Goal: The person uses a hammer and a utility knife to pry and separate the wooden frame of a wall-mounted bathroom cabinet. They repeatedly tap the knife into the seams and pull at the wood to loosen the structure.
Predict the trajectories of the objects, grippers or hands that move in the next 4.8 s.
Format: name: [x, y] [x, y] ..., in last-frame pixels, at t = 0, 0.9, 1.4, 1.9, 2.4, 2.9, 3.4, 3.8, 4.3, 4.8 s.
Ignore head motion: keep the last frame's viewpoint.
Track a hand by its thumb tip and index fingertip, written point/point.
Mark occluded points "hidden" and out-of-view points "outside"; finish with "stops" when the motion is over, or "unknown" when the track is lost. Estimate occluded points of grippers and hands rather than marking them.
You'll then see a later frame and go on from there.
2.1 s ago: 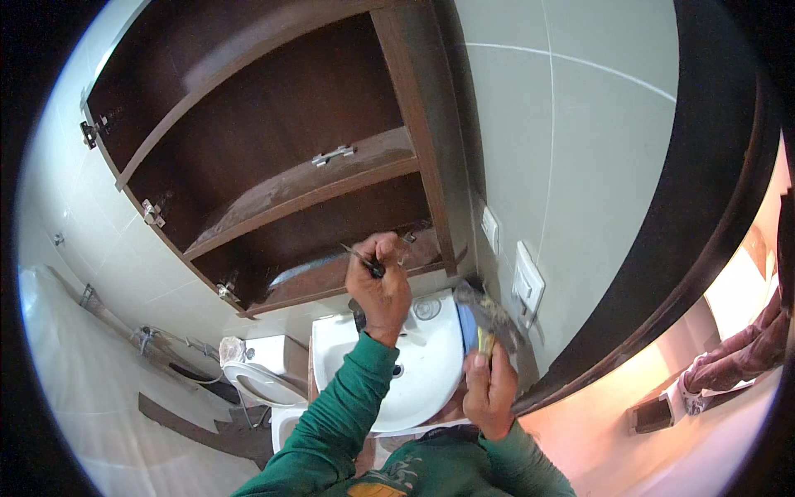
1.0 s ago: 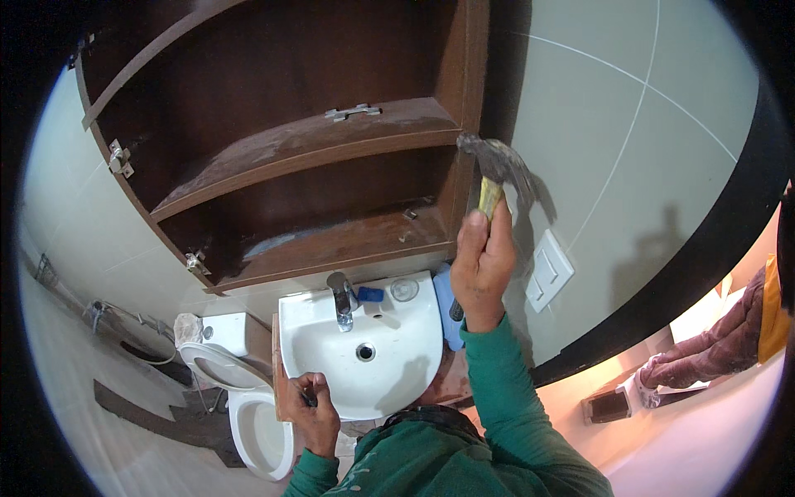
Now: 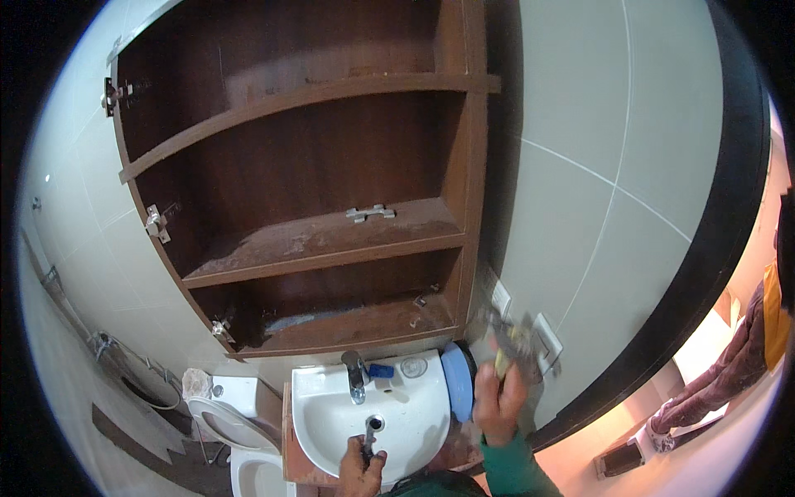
claw hammer with yellow and black handle: [506, 357] [502, 420] [519, 374] [529, 362] [523, 365] [524, 366] [530, 368] [531, 366] stops
black and yellow utility knife: [369, 441] [467, 372] [442, 171] [466, 145] [478, 139] [478, 139] [476, 137] stops
left hand: [376, 454]/[368, 439] [473, 392]/[466, 371] [452, 207]/[450, 187] [483, 165]/[452, 149] [497, 159]/[471, 144] [499, 160]/[465, 138] [496, 161]/[465, 139] stops
right hand: [486, 369]/[484, 355] [461, 414]/[471, 401] [489, 386]/[493, 359] [508, 369]/[501, 348] [505, 368]/[498, 349] [505, 367]/[496, 352] [514, 368]/[502, 347] stops

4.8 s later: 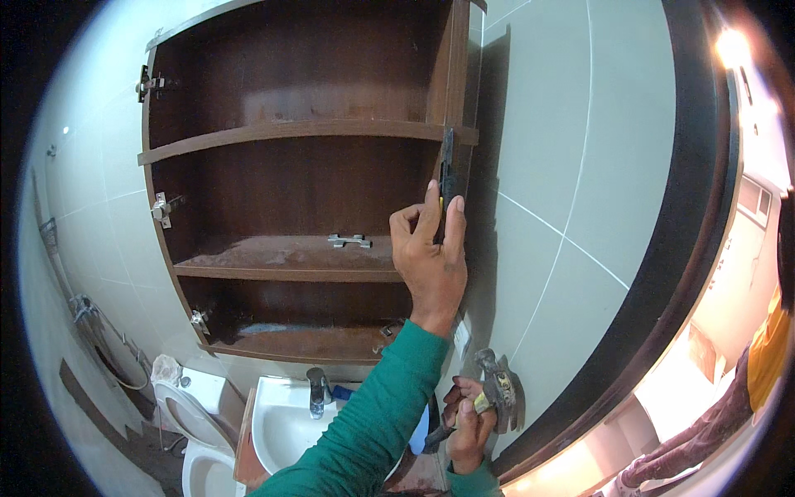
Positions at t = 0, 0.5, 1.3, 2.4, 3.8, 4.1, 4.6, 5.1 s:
claw hammer with yellow and black handle: [483, 400] [481, 400] [479, 400] [476, 401] [494, 269] [497, 253] [497, 196] [491, 191]
black and yellow utility knife: [446, 181] [443, 184] [440, 185] [436, 183] [426, 181] [432, 180] [438, 179] [440, 180]
left hand: [459, 206]/[436, 186] [458, 207]/[434, 186] [452, 208]/[432, 188] [454, 206]/[432, 187] [443, 204]/[425, 187] [446, 204]/[428, 187] [451, 203]/[431, 182] [452, 208]/[433, 185]
right hand: [468, 401]/[456, 381] [465, 399]/[452, 380] [465, 400]/[452, 381] [462, 402]/[450, 381] [488, 297]/[474, 298] [493, 279]/[488, 256] [496, 222]/[503, 192] [490, 213]/[477, 203]

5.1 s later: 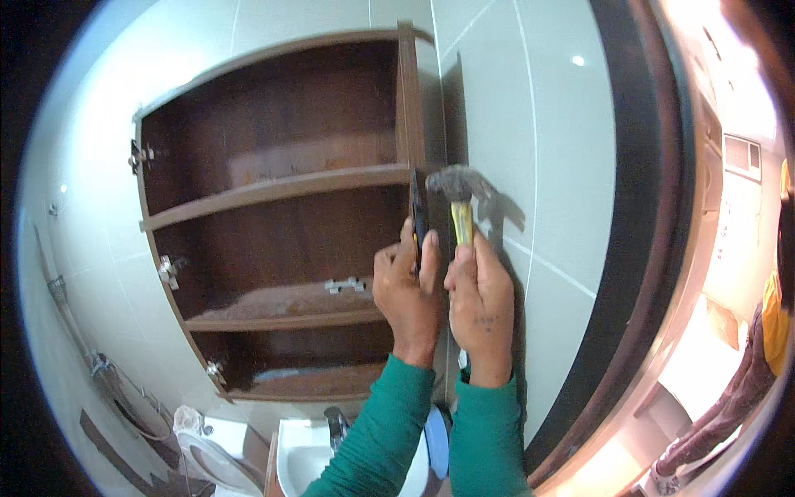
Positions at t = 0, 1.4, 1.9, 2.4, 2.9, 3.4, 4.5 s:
right hand: [462, 243]/[452, 234] [457, 237]/[439, 245] [454, 238]/[438, 240] [456, 236]/[443, 229] [455, 237]/[443, 227] [450, 236]/[438, 226] [460, 238]/[445, 230]

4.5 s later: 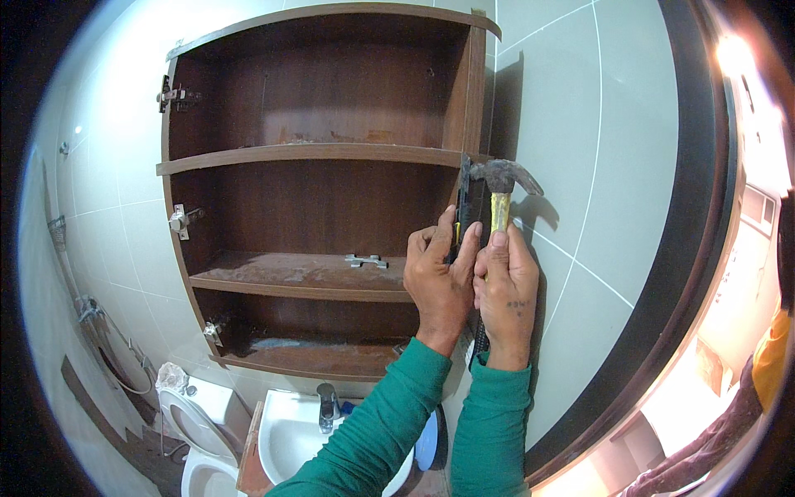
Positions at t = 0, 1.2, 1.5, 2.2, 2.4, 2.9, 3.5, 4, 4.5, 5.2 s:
right hand: [500, 231]/[484, 222] [505, 235]/[488, 224] [508, 237]/[514, 205] [506, 236]/[508, 206] [497, 234]/[497, 206] [497, 234]/[493, 212] stops

